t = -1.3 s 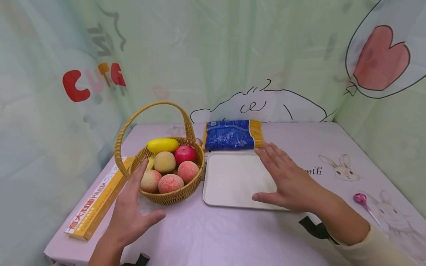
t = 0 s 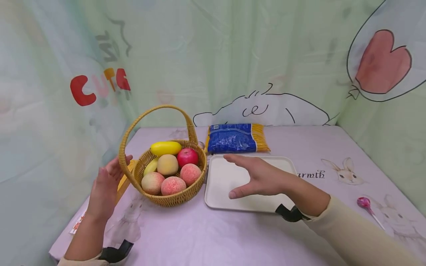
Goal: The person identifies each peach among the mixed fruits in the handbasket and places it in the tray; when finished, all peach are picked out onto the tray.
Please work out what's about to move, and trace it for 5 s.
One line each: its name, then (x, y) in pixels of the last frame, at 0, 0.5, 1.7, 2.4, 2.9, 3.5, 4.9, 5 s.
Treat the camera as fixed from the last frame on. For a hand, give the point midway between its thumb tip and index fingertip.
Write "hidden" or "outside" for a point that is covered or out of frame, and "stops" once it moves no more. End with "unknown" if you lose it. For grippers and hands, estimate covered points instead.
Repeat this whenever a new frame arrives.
left hand: (127, 160) (136, 161) (136, 166) stops
right hand: (235, 174) (217, 169) (194, 169) (196, 176) (197, 177) (196, 177) (197, 166) (198, 165)

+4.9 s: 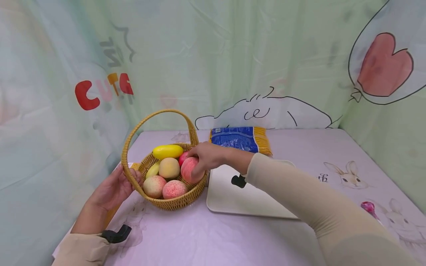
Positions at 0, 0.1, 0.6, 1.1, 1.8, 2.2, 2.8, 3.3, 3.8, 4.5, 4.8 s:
pink peach: (192, 170) (193, 169) (196, 163) (204, 157) (216, 151) (219, 155) (219, 162) (224, 165) stops
right hand: (198, 169) (199, 168) (205, 161) (213, 155) (224, 150) (227, 154) (227, 162) (227, 157) (228, 153) (220, 152) (215, 156)

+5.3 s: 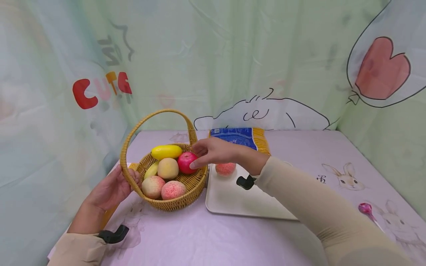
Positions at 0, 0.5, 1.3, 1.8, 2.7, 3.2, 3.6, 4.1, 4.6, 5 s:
right hand: (201, 157) (188, 156) (177, 157) (174, 159) (179, 167) (178, 171) (176, 171) (177, 169) (179, 166) (179, 163)

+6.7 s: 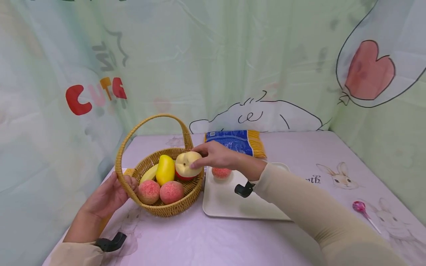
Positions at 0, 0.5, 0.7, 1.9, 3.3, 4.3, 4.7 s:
pale yellow peach: (188, 164) (203, 163) (213, 162) (245, 161) (215, 190) stops
right hand: (200, 161) (214, 161) (222, 160) (254, 160) (250, 156) (228, 153) (218, 154)

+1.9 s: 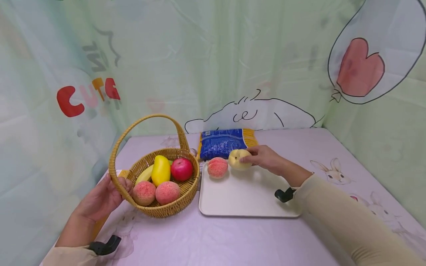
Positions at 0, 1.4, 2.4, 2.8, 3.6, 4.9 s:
pale yellow peach: (240, 160) (211, 190) stops
right hand: (250, 158) (245, 155) (224, 152) (214, 154) (187, 162) (171, 179)

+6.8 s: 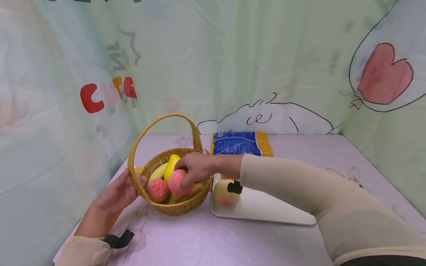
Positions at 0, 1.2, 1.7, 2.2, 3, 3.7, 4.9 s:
pink peach: (180, 183) (201, 166) (217, 161) (237, 160) (253, 166) (250, 166) (249, 170)
right hand: (188, 181) (209, 165) (226, 161) (246, 158) (260, 165) (258, 164) (236, 154)

